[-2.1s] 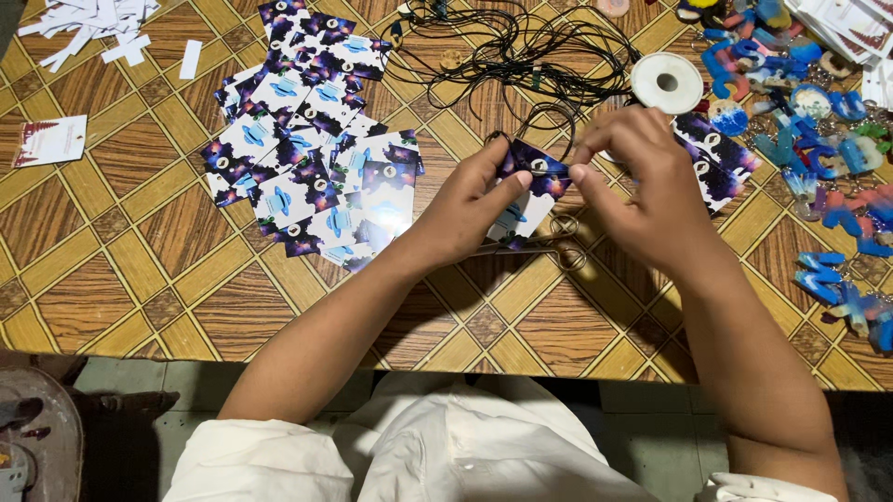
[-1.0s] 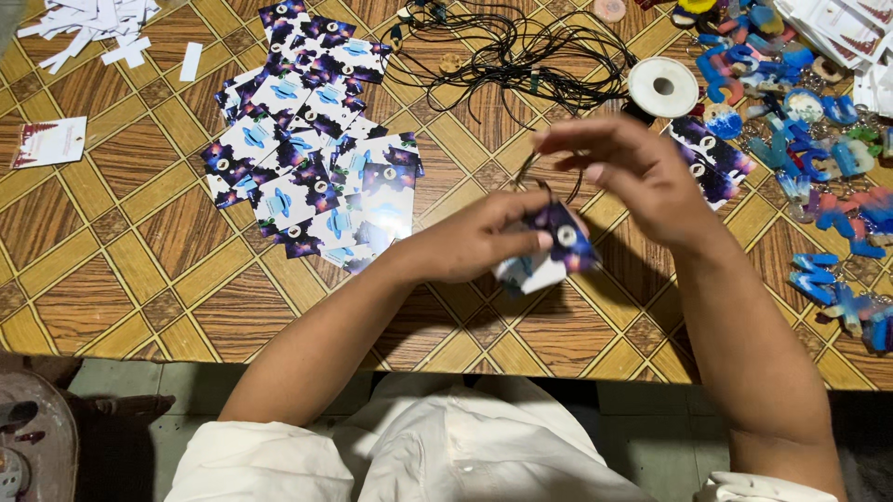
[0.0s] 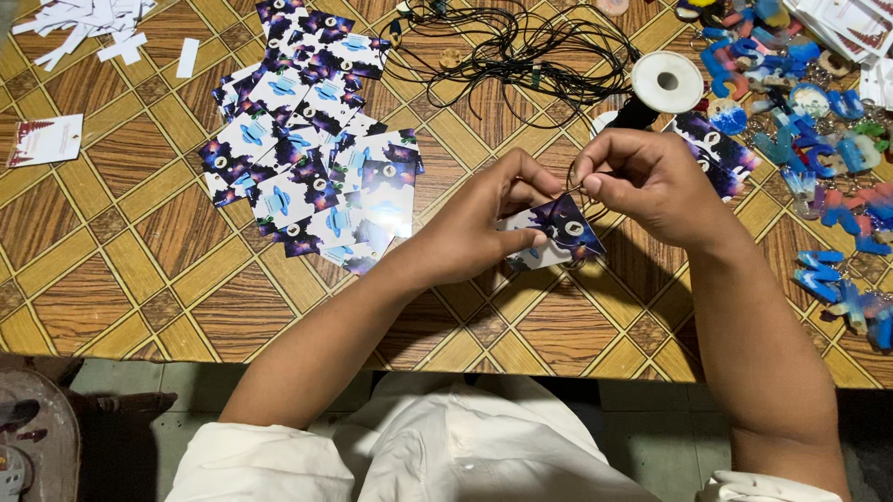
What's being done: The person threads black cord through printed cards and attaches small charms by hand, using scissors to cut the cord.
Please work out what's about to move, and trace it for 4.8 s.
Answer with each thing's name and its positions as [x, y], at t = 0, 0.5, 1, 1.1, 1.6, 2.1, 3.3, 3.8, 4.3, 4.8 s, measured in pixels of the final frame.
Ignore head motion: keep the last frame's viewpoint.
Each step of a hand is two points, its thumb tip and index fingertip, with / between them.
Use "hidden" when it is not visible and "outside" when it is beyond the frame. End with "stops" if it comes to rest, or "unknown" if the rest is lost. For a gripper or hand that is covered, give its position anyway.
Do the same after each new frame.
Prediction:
purple and white printed card with black cord necklace: [553, 234] [552, 233] [555, 228] [555, 229] [558, 228] [562, 226] [553, 170] [540, 168] [543, 162] [546, 161]
left hand: [545, 241]/[556, 185] [554, 235]/[569, 184] [552, 235]/[568, 193] [552, 235]/[568, 198] [554, 231]/[579, 199] [556, 224]/[578, 187] [549, 186]/[536, 149] [526, 153]/[538, 150] [546, 191]/[541, 146] [546, 200]/[542, 146]
right hand: [576, 183]/[574, 179] [576, 185]/[572, 187] [572, 194]/[573, 201] [578, 194]/[580, 197] [598, 189]/[579, 194] [597, 200]/[584, 214] [578, 137]/[569, 110] [565, 152]/[582, 143] [594, 141]/[597, 124] [590, 148]/[604, 118]

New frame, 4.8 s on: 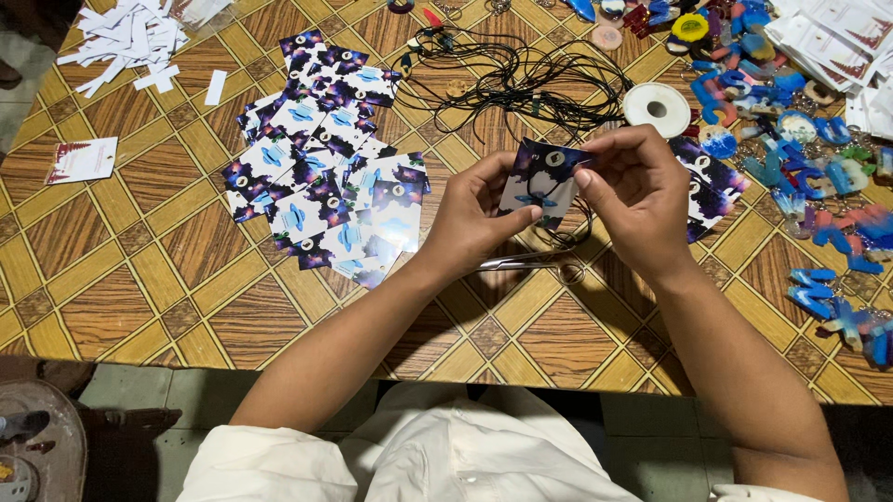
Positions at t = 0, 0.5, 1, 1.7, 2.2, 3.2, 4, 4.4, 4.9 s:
purple and white printed card with black cord necklace: [543, 181] [540, 180] [555, 213] [519, 208] [504, 221] [504, 218] [502, 220] [506, 217] [511, 206]
left hand: [543, 217]/[539, 167] [557, 217]/[550, 175] [556, 239]/[567, 214] [485, 241]/[527, 225] [485, 257]/[486, 233] [492, 251]/[490, 243] [489, 252]/[487, 243] [494, 259]/[490, 235] [488, 235]/[489, 215]
right hand: [584, 169]/[596, 143] [582, 173]/[595, 148] [584, 221]/[563, 121] [553, 237]/[529, 224] [509, 243]/[520, 241] [515, 252]/[513, 244] [510, 241]/[510, 239] [511, 248]/[503, 229] [517, 241]/[518, 190]

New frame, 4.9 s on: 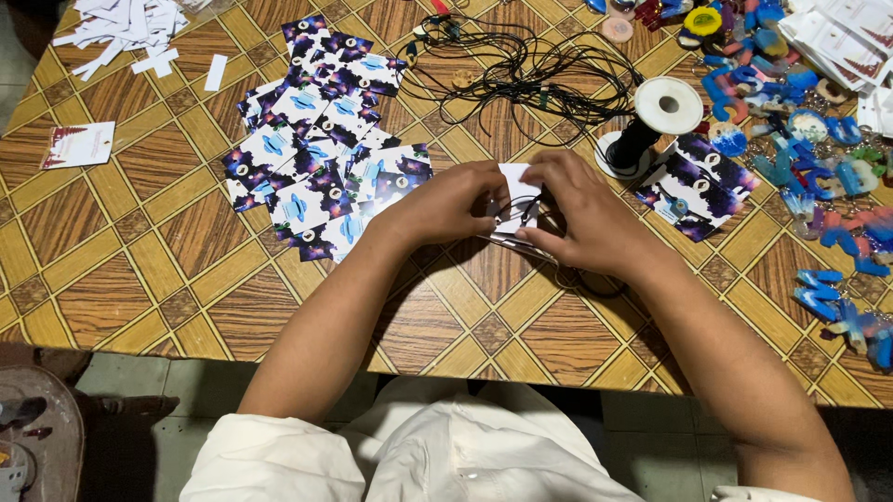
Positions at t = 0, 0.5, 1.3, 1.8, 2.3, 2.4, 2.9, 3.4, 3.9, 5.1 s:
purple and white printed card with black cord necklace: [518, 201] [513, 186] [540, 171] [546, 168] [555, 173] [555, 173] [556, 173] [557, 172] [526, 193] [524, 204]
left hand: [493, 230]/[495, 210] [525, 212]/[512, 182] [540, 219]/[531, 153] [545, 198]/[537, 167] [546, 203]/[541, 180] [544, 204]/[541, 180] [545, 204]/[543, 177] [548, 202]/[544, 172] [517, 203]/[521, 185] [515, 218]/[522, 218]
right hand: [523, 237]/[525, 185] [541, 194]/[546, 193] [585, 154]/[590, 160] [594, 147]/[600, 153] [572, 175]/[596, 146] [573, 174]/[598, 146] [572, 175]/[595, 141] [585, 175]/[596, 138] [572, 205]/[561, 135] [547, 225]/[549, 221]

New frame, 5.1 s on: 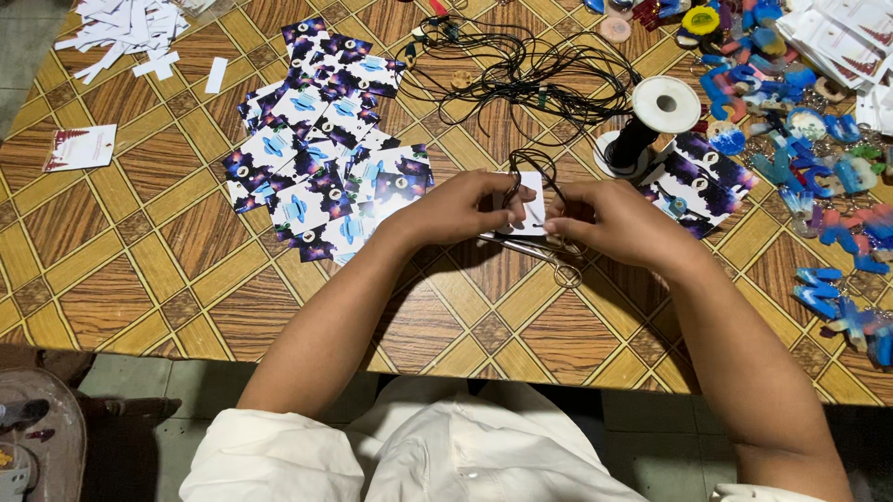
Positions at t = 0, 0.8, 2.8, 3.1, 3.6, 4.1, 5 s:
purple and white printed card with black cord necklace: [523, 204] [480, 202] [445, 170] stops
metal scissors with gold handles: [533, 250] [549, 246] [571, 253] [571, 253] [571, 253] [571, 253] [593, 259]
black cord strand from spool: hidden [573, 179] [573, 179] [571, 179] [566, 179] [625, 192] [540, 184]
left hand: [515, 218]/[521, 217] [474, 192]/[470, 178] [506, 174]/[476, 159] [498, 182]/[472, 169] [487, 222]/[484, 196] [486, 217]/[486, 192] [468, 211]/[478, 202]
right hand: [546, 224]/[549, 221] [616, 276]/[602, 250] [403, 481]/[364, 459] [571, 193]/[575, 186] [572, 188]/[579, 191] [609, 142]/[598, 151] [646, 314]/[631, 283]

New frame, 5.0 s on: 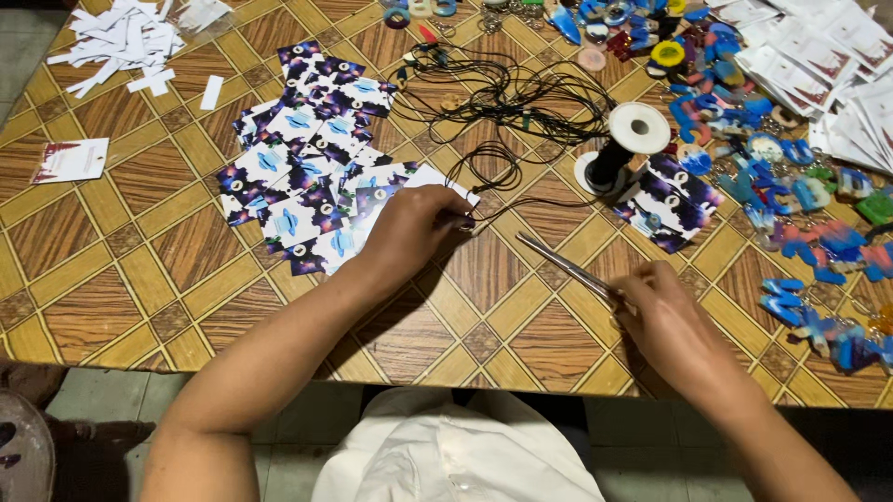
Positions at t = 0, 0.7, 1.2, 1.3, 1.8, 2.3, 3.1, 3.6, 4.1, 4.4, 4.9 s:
metal scissors with gold handles: [578, 272] [619, 278] [605, 275] [603, 274] [604, 247] [540, 245] [538, 249] [525, 255] stops
left hand: [459, 224]/[468, 216] [475, 219]/[464, 217] [493, 243]/[507, 232] [492, 243]/[509, 230] [466, 202]/[476, 194] [459, 187]/[470, 175] [462, 189]/[472, 181] [475, 204]/[484, 191] [480, 210]/[489, 198] [484, 210]/[489, 199] [490, 208]/[490, 201]
right hand: [628, 324]/[614, 294] [672, 326]/[663, 302] [648, 321]/[651, 306] [642, 320]/[648, 306] [591, 309]/[592, 308] [570, 268]/[543, 312] [559, 289]/[539, 317] [536, 305]/[532, 318] [528, 305]/[534, 317] [521, 311]/[531, 319] [519, 312]/[531, 320]

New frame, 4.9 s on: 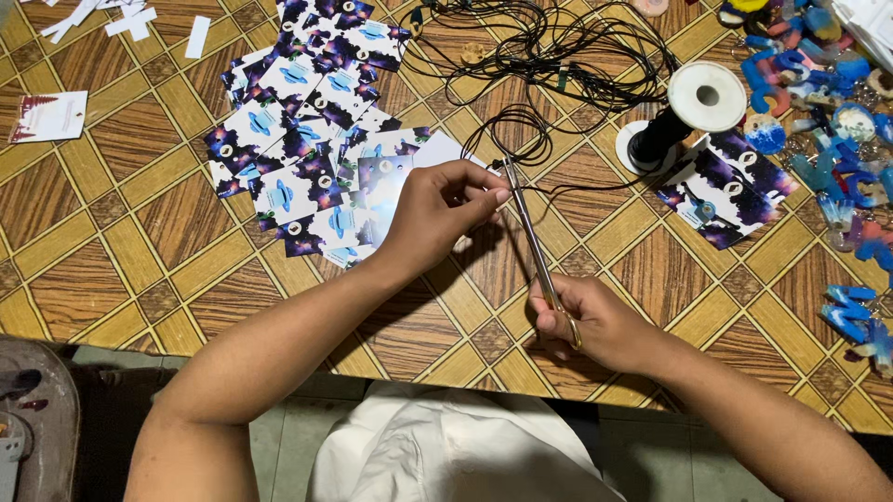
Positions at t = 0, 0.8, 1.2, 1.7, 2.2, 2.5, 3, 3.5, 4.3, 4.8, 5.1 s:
metal scissors with gold handles: [536, 252] [533, 258] [536, 257] [532, 253] [658, 171] [573, 173] [541, 162] [546, 173] [648, 230] [583, 227] [569, 232]
black cord strand from spool: [565, 187] [568, 188] [574, 190] [577, 186] [577, 186] [577, 186] [577, 186] [581, 178] [586, 166] [582, 161] [586, 168]
short piece of black cord: hidden hidden hidden [498, 206] [493, 225] [488, 250] hidden hidden hidden hidden hidden
left hand: [506, 196]/[507, 186] [507, 197]/[509, 193] [518, 205]/[521, 203] [520, 207]/[519, 206] [492, 173]/[531, 170] [487, 173]/[525, 172] [498, 246]/[516, 231] [518, 217]/[521, 196] [509, 164]/[505, 184] [511, 166]/[510, 175] [509, 168]/[509, 176]
right hand: [532, 316]/[545, 323] [520, 320]/[538, 326] [523, 315]/[543, 328] [521, 309]/[537, 328] [579, 238]/[602, 245] [572, 206]/[606, 205] [562, 207]/[586, 199] [543, 215]/[577, 206] [628, 281]/[645, 287] [611, 258]/[578, 306] [591, 259]/[559, 314]

